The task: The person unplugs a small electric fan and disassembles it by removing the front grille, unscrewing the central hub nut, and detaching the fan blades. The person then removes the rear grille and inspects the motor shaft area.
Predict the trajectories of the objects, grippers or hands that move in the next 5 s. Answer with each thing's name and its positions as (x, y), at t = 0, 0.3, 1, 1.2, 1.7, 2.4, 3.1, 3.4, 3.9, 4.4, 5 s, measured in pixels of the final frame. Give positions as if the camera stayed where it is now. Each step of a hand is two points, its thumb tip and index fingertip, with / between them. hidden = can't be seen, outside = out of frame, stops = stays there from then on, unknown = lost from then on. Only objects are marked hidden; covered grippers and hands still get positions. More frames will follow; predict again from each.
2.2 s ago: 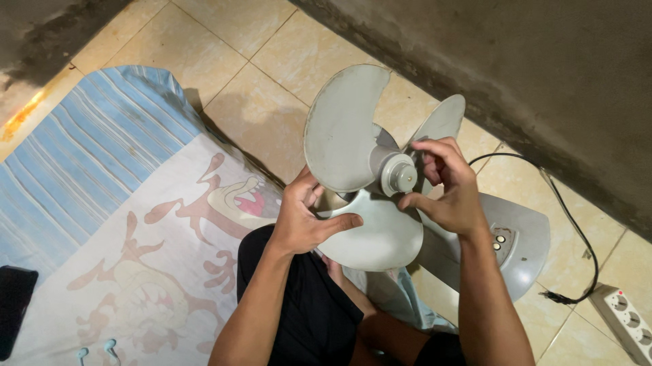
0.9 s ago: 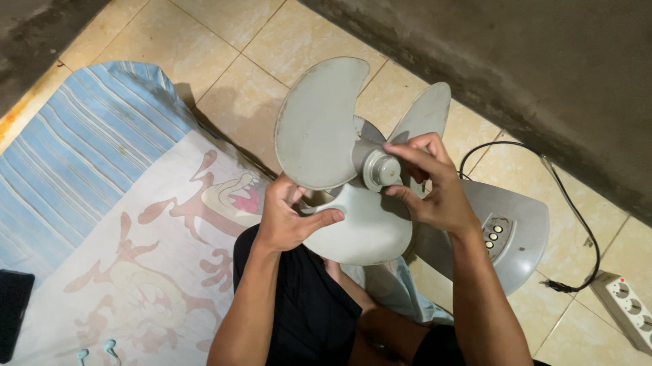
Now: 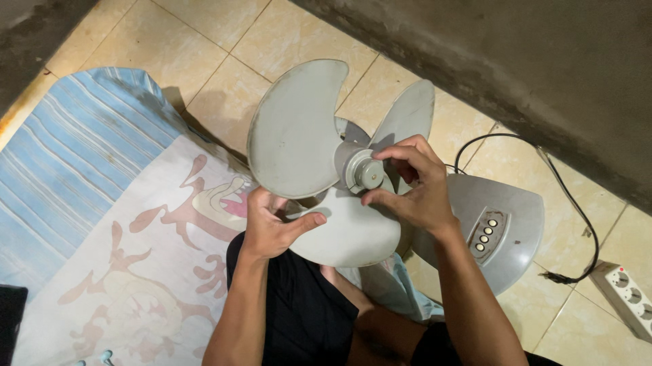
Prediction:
right hand: (360, 200)/(375, 153) (380, 190)/(364, 165) (365, 195)/(380, 158) (362, 203)/(375, 148) (371, 194)/(375, 160) (367, 198)/(382, 150) (368, 195)/(376, 159) (365, 190)/(383, 157) (361, 196)/(383, 151) (371, 195)/(372, 162) (366, 192)/(378, 158)

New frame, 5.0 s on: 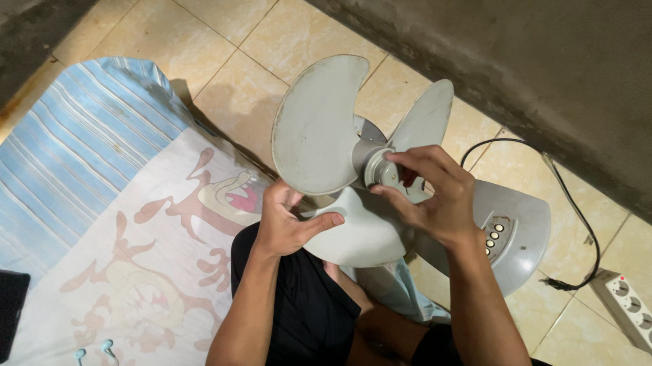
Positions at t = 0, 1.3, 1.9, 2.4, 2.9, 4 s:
round grey hub nut cap: (383, 171) (418, 169) (401, 171) (387, 170) (380, 179) (372, 178)
grey three-blade fan propeller: (367, 160) (366, 163) (361, 161) (355, 158) (359, 161) (354, 144)
left hand: (342, 219)/(328, 175) (338, 216)/(326, 174) (335, 211)/(323, 172) (334, 210)/(322, 172) (337, 211)/(325, 171) (322, 184)/(312, 147)
right hand: (375, 190)/(389, 157) (463, 162)/(416, 157) (425, 185)/(398, 155) (423, 184)/(371, 159) (410, 204)/(378, 148) (353, 205)/(377, 153)

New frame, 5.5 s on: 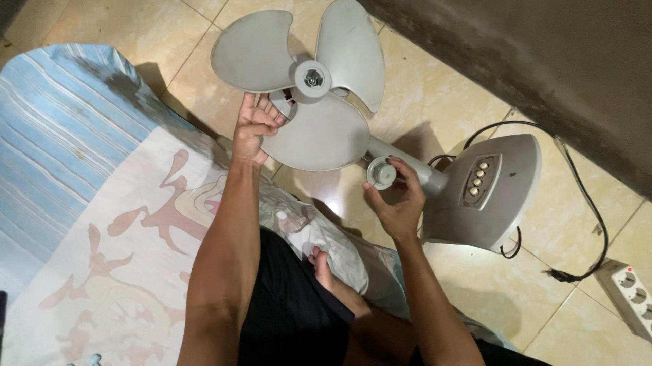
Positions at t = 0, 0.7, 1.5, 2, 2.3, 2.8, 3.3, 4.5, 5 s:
round grey hub nut cap: (382, 174) (354, 183) (358, 185) (358, 185) hidden hidden hidden hidden hidden
grey three-blade fan propeller: (312, 79) (311, 81) (314, 84) (331, 91) (331, 101) (348, 118) (353, 133) (352, 141) (351, 143)
grey fan body with motor and base: (420, 176) (415, 174) (414, 175) (426, 183) (424, 183) (429, 184) (433, 186) (438, 199) (440, 203)
left hand: (272, 132)/(262, 72) (275, 133)/(264, 79) (277, 137)/(268, 79) (288, 145)/(281, 88) (287, 155)/(282, 98) (296, 156)/(293, 135) (307, 142)/(301, 124) (310, 146)/(307, 135) (308, 156)/(305, 143)
right hand: (366, 185)/(389, 160) (353, 197)/(362, 175) (355, 195)/(366, 177) (375, 158)/(381, 135) (369, 164)/(374, 141) (382, 185)/(388, 160) (394, 193)/(399, 169) (340, 170)/(346, 121) (338, 169)/(345, 122)

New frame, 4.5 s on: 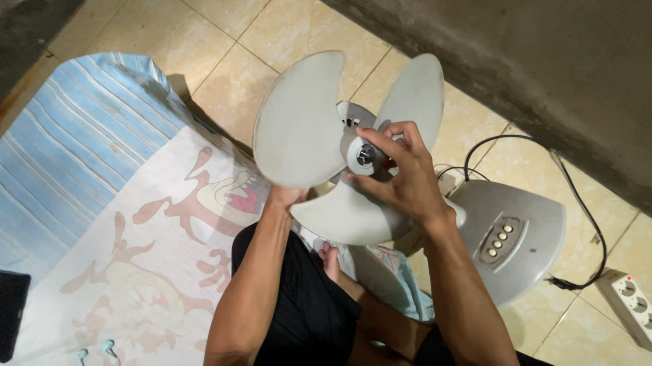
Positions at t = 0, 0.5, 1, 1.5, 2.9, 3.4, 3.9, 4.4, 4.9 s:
grey three-blade fan propeller: (364, 155) (362, 156) (368, 159) (381, 162) (452, 155) (384, 158) (384, 148) (386, 138) (382, 140)
grey fan body with motor and base: (446, 211) (447, 215) (446, 214) (439, 214) (416, 206) (441, 212) (436, 212) stops
left hand: (316, 154)/(313, 141) (313, 163)/(310, 149) (307, 158)/(305, 142) (308, 157)/(307, 139) (291, 147)/(290, 132) (297, 150)/(297, 131) (298, 150)/(292, 131) stops
right hand: (350, 184)/(358, 134) (348, 183)/(357, 135) (351, 184)/(366, 136) (365, 182)/(381, 134) (490, 167)/(441, 152) (417, 160)/(379, 137) (412, 160)/(368, 143) (409, 151)/(381, 128) (405, 153)/(377, 131)

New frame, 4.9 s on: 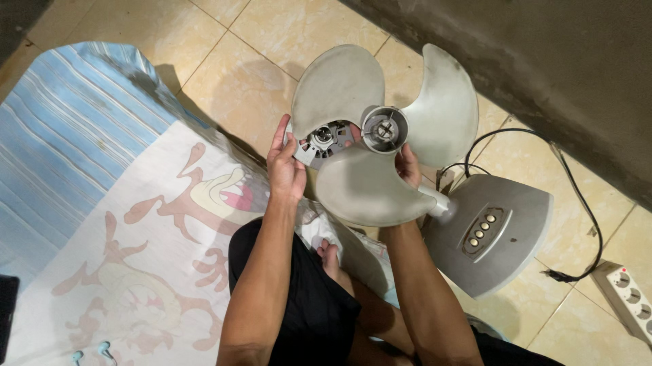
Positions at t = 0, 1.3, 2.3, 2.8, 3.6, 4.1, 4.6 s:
grey three-blade fan propeller: (384, 130) (372, 140) (428, 104) (404, 108) (392, 123) stops
grey fan body with motor and base: (434, 203) (440, 207) (415, 206) (405, 200) (397, 190) (414, 198) (423, 212)
left hand: (293, 135)/(288, 115) (280, 138)/(293, 126) (283, 145)/(277, 128) (280, 142)/(274, 126) (282, 135)/(278, 121) (286, 136)/(281, 121) (295, 143)/(288, 126)
right hand: (408, 144)/(379, 120) (356, 167)/(383, 116) (404, 123)/(435, 87) (393, 122)/(407, 96) (386, 139)/(393, 112) (371, 119)/(377, 105) (324, 176)/(344, 126)

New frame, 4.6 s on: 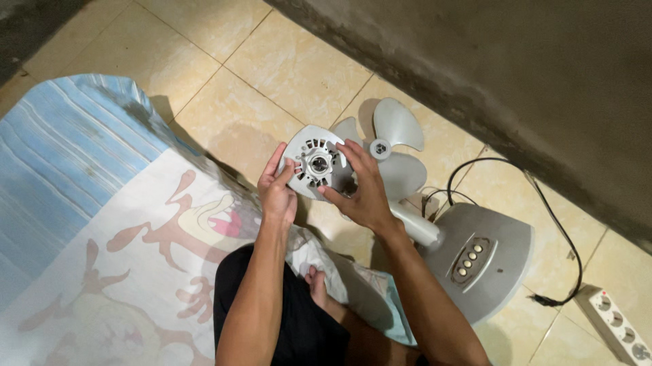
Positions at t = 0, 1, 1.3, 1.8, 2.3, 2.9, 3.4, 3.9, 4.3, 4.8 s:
grey fan body with motor and base: (416, 226) (437, 242) (431, 245) (428, 236) (421, 221) (419, 220) (417, 219) (416, 217) (417, 217) (418, 222)
grey lobed grille lock nut: (318, 165) (318, 165) (318, 165) (347, 165) (353, 163) (356, 163) (355, 163) (353, 166) stops
left hand: (292, 161)/(285, 145) (333, 184)/(319, 154) (323, 182)/(304, 152) (315, 173)/(301, 154) (314, 160)/(307, 132) (314, 161)/(313, 138) (314, 161)/(305, 138) (313, 160)/(308, 140) (313, 161)/(309, 142) (311, 162)/(310, 147)
right hand: (321, 191)/(340, 144) (354, 197)/(376, 161) (346, 197)/(373, 159) (339, 194)/(375, 154) (338, 170)/(373, 146) (340, 167)/(370, 142) (333, 172)/(369, 159) (334, 171)/(365, 156) (335, 173)/(366, 156) (332, 172)/(358, 146)

